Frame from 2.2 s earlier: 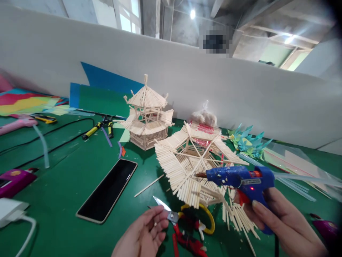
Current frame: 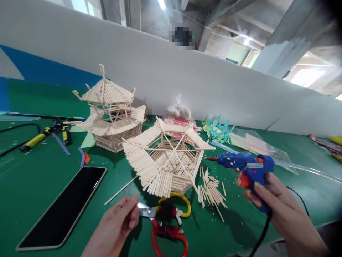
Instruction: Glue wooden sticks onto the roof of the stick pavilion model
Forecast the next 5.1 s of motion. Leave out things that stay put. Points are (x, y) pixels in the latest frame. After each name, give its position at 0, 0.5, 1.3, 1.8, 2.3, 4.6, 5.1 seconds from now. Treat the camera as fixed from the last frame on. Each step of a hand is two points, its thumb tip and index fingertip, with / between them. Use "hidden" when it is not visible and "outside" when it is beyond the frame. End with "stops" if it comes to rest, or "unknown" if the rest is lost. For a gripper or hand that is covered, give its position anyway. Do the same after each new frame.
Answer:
blue hot glue gun: (249, 166) (247, 167) (261, 171) (242, 167) (224, 163) hidden hidden
left hand: (141, 196)/(138, 206) (182, 220)/(183, 226) (220, 195)/(219, 186) (225, 222)/(225, 213) (147, 219)/(143, 227) (135, 176)/(138, 169) (132, 175)/(136, 167)
right hand: (255, 181)/(247, 176) (251, 180)/(245, 174) (267, 187)/(261, 186) unknown

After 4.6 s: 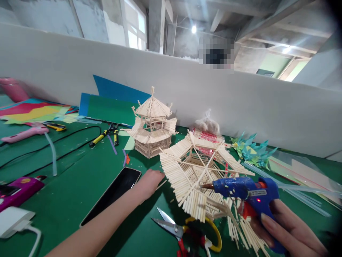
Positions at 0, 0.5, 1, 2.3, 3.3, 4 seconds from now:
blue hot glue gun: hidden hidden (251, 193) (243, 192) (241, 191) (240, 190)
short wooden stick: hidden hidden hidden (175, 221) (183, 207) (183, 201)
left hand: (166, 184)/(168, 177) (163, 182)/(166, 174) (161, 182)/(160, 185) (175, 209)/(172, 212) (184, 206)/(178, 203) (189, 205)/(177, 199)

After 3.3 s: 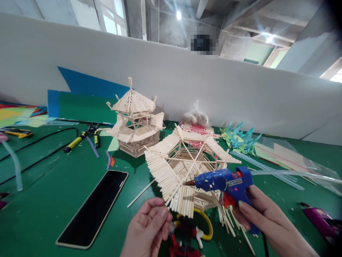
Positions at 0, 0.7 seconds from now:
right hand: (237, 199)/(231, 197) (237, 198)/(229, 190)

